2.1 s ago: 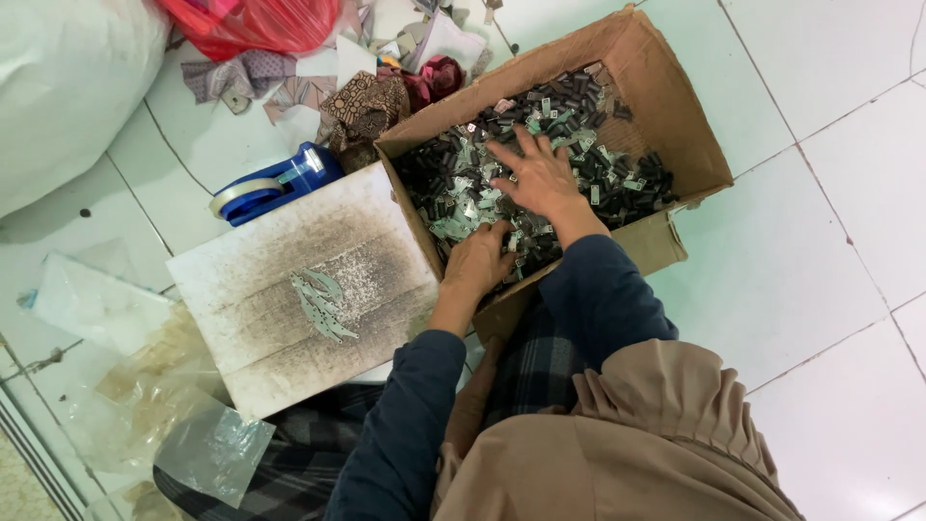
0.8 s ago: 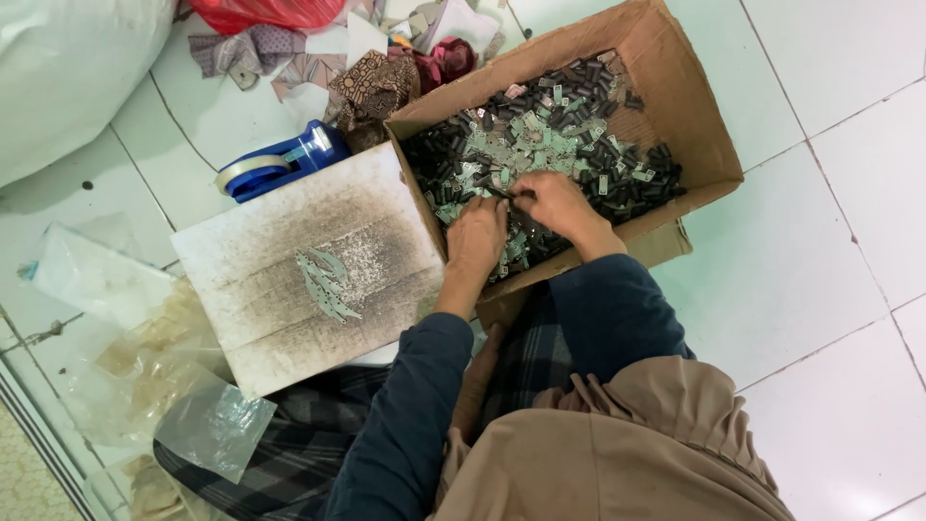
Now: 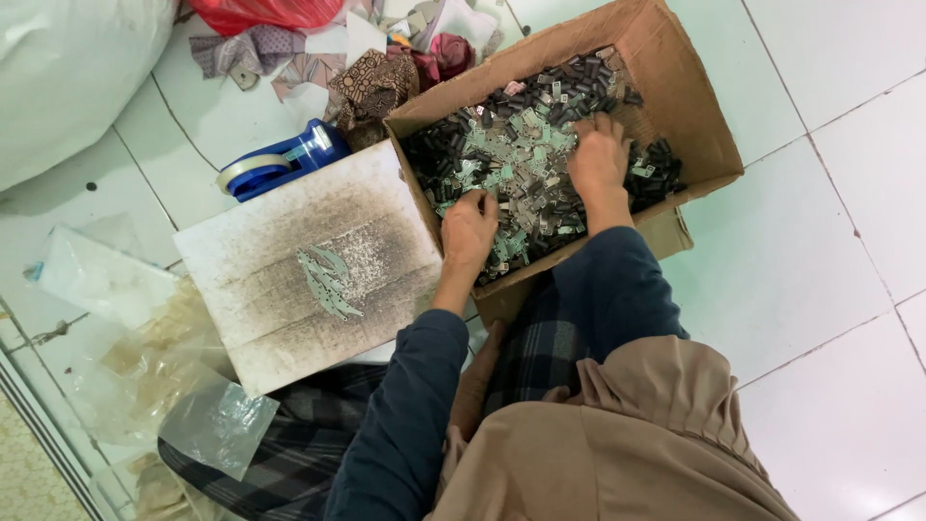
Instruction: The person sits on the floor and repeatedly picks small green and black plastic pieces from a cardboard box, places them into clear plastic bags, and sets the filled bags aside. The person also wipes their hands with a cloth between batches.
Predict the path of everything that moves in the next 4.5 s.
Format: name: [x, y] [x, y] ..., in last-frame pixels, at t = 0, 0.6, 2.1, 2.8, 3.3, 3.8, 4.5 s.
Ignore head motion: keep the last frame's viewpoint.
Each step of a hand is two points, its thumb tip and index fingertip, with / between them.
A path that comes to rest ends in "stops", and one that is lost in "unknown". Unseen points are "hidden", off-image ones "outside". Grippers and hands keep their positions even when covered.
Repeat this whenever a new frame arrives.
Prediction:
left hand: [498, 197]/[497, 200] [503, 196]/[501, 197] [364, 288]/[356, 266] [495, 233]/[481, 199] [478, 224]/[475, 186] [483, 213]/[473, 186] [451, 175]/[460, 156]
right hand: [575, 149]/[573, 131] [560, 160]/[559, 153] [403, 262]/[387, 256] [509, 221]/[508, 169] [531, 170]/[537, 146] [556, 161]/[553, 150] [546, 159]/[537, 152]

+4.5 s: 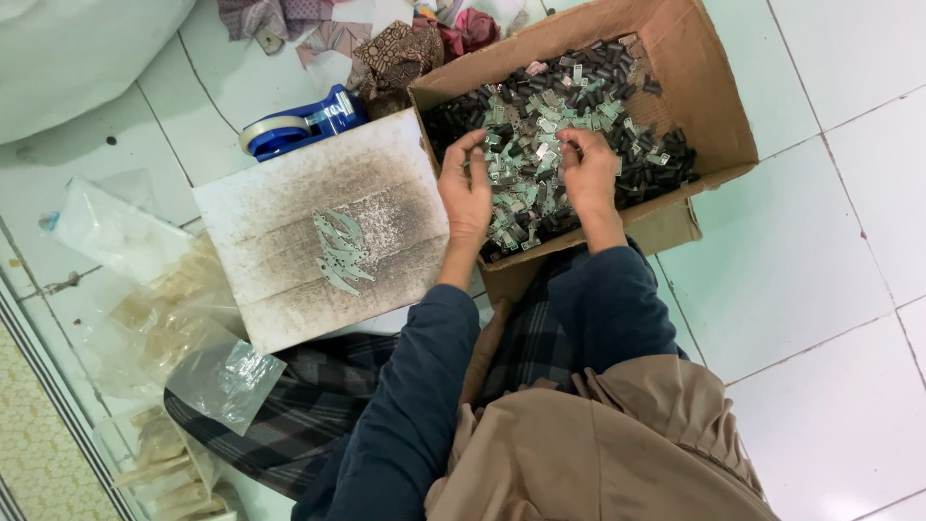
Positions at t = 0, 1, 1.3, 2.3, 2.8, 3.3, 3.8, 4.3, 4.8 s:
small clear plastic bag: [227, 382] [227, 382] [227, 382] [227, 382] [227, 382] [242, 387] [239, 410] [227, 413] [231, 417]
left hand: [472, 150]/[483, 131] [529, 179]/[527, 164] [504, 165]/[500, 154] [501, 173]/[499, 168] [342, 296]/[313, 276] [276, 386]/[248, 368] [227, 471]/[241, 452] [183, 478]/[196, 441] [165, 468]/[174, 450]
right hand: [565, 143]/[557, 135] [528, 166]/[531, 162] [519, 233]/[522, 203] [543, 165]/[546, 162] [381, 279]/[381, 272] [383, 312]/[370, 312] [276, 427]/[236, 399] [242, 432]/[234, 428] [225, 448]/[224, 439]

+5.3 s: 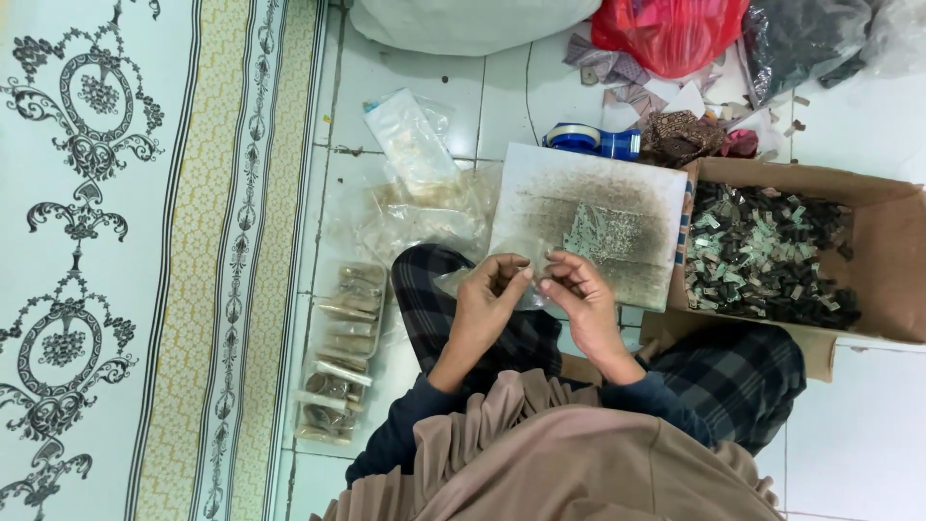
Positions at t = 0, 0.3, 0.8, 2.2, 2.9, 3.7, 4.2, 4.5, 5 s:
small clear plastic bag: [506, 275] [514, 285] [517, 300] [533, 302] [536, 286] [549, 262] [544, 256] [533, 253] [538, 251]
left hand: [523, 270]/[524, 262] [538, 275]/[536, 270] [541, 287]/[527, 245] [516, 275]/[523, 263] [513, 268]/[528, 246] [530, 257]/[541, 227] [521, 256]/[533, 219] [508, 250]/[517, 220] [517, 250]/[527, 218]
right hand: [541, 282]/[550, 254] [538, 293]/[555, 255] [538, 303]/[543, 262] [592, 234]/[598, 208] [599, 222]/[600, 211] [608, 228]/[624, 215] [558, 243]/[567, 226] [561, 253]/[564, 244] [577, 232]/[587, 222]

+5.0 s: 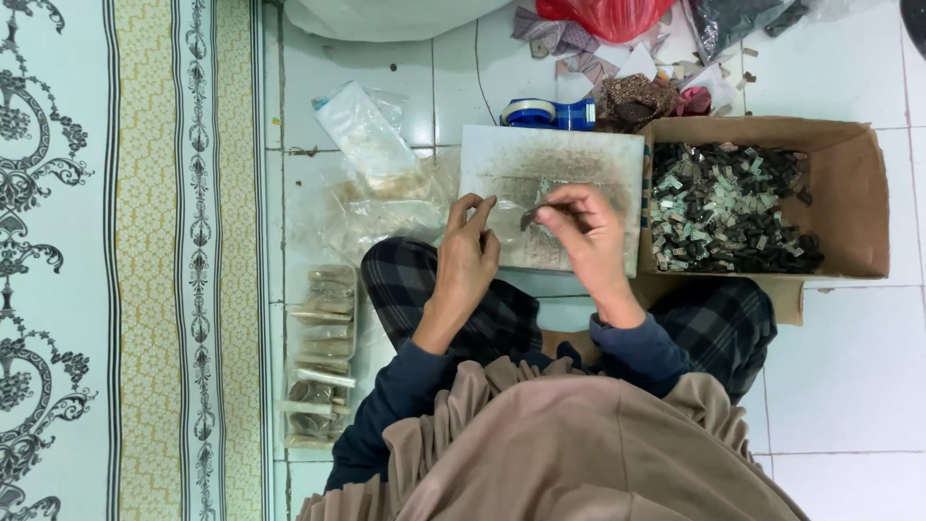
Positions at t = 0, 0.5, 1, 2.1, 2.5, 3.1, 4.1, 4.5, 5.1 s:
small clear plastic bag: [509, 232] [505, 230] [509, 220] [509, 219] [530, 215] [519, 215] [523, 224] [520, 217] [524, 209]
bunch of curved silvery-green pieces: [541, 207] [547, 209] [555, 216] [550, 208] [565, 203] hidden [554, 214] [565, 204] [553, 212]
left hand: [486, 233]/[492, 199] [477, 237]/[484, 196] [485, 235]/[492, 192] [494, 226]/[497, 190] [505, 231]/[512, 188] [499, 231]/[503, 187] [507, 235]/[512, 197] [504, 229]/[506, 189] [505, 223]/[508, 178]
right hand: [542, 207]/[551, 196] [556, 219]/[564, 201] [561, 220]/[564, 213] [552, 220]/[557, 214] [580, 192]/[578, 179] [560, 198]/[546, 181] [570, 227]/[574, 221] [579, 204]/[577, 187] [533, 212]/[550, 207]

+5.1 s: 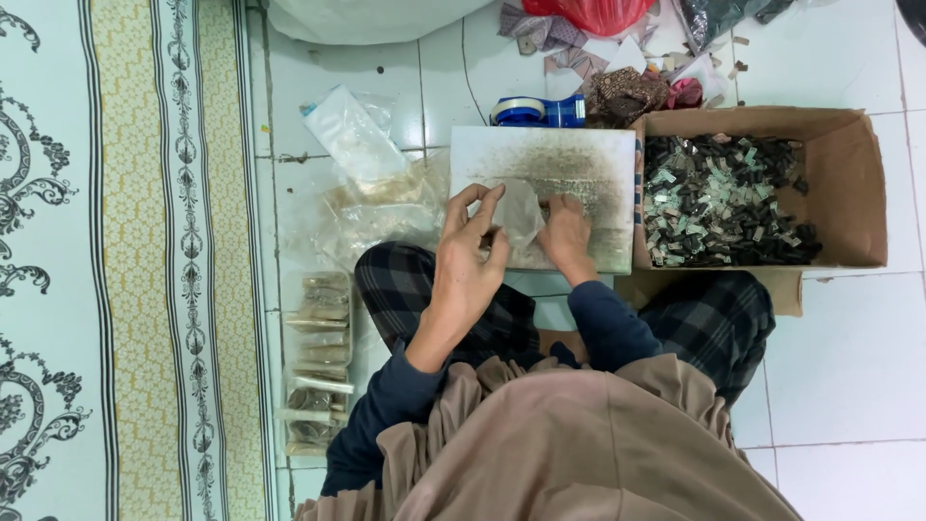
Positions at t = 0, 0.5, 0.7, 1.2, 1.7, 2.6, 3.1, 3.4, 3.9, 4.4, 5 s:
small clear plastic bag: [514, 214] [510, 214] [516, 212] [517, 208] [515, 212] [526, 228] [522, 217] [509, 215] [508, 214] [510, 162] [513, 233]
bunch of curved silvery-green pieces: [547, 211] [555, 195] [561, 184] hidden hidden hidden hidden hidden [488, 236] [496, 199] [502, 187]
left hand: [495, 229]/[496, 184] [493, 229]/[494, 186] [502, 226]/[503, 186] [497, 226]/[498, 180] [499, 225]/[499, 183] [508, 242]/[509, 203] [508, 233]/[507, 192] [493, 225]/[489, 184] [499, 226]/[488, 181] [457, 225]/[450, 192] [489, 255]/[504, 224]
right hand: [527, 212]/[544, 206] [553, 203]/[559, 196] [555, 189]/[565, 179] [544, 201]/[547, 189] [547, 221]/[550, 208] [561, 230]/[563, 218] [568, 193]/[581, 163] [529, 203]/[535, 175] [512, 227]/[507, 213] [516, 161]/[516, 158] [532, 271]/[525, 251]

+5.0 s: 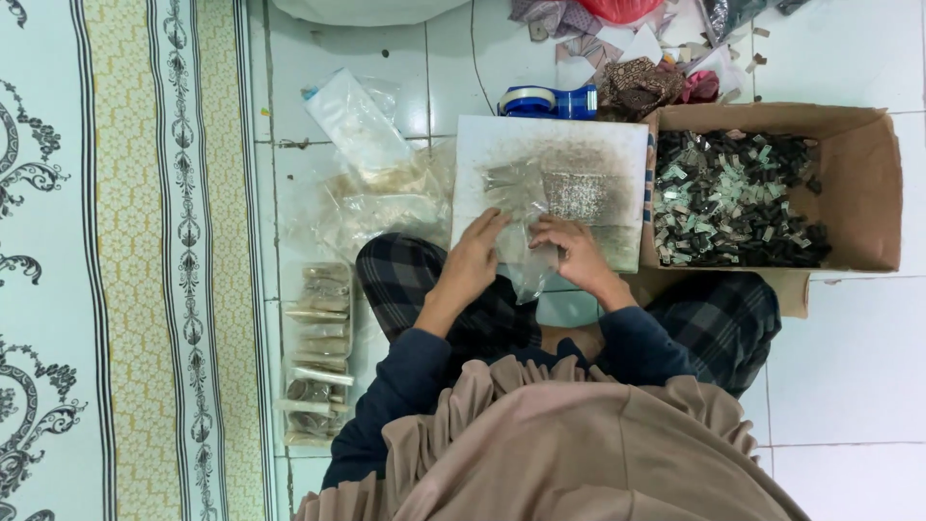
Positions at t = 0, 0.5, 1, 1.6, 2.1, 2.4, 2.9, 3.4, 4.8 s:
small clear plastic bag: [519, 224] [521, 221] [514, 207] [513, 205] [513, 206] [513, 195] [515, 194] [513, 192] [511, 179]
left hand: [495, 247]/[510, 215] [510, 267]/[520, 248] [501, 225]/[498, 232] [518, 252]/[520, 224] [516, 233]/[513, 225] [507, 214]/[503, 212] [501, 207]/[501, 200] [506, 217]/[502, 209] [506, 185]/[491, 190]
right hand: [537, 263]/[531, 243] [538, 256]/[534, 241] [537, 214]/[544, 222] [538, 212]/[530, 200] [522, 244]/[528, 219] [535, 206]/[538, 200] [534, 203]/[536, 196] [536, 206]/[535, 203] [528, 174]/[539, 183]

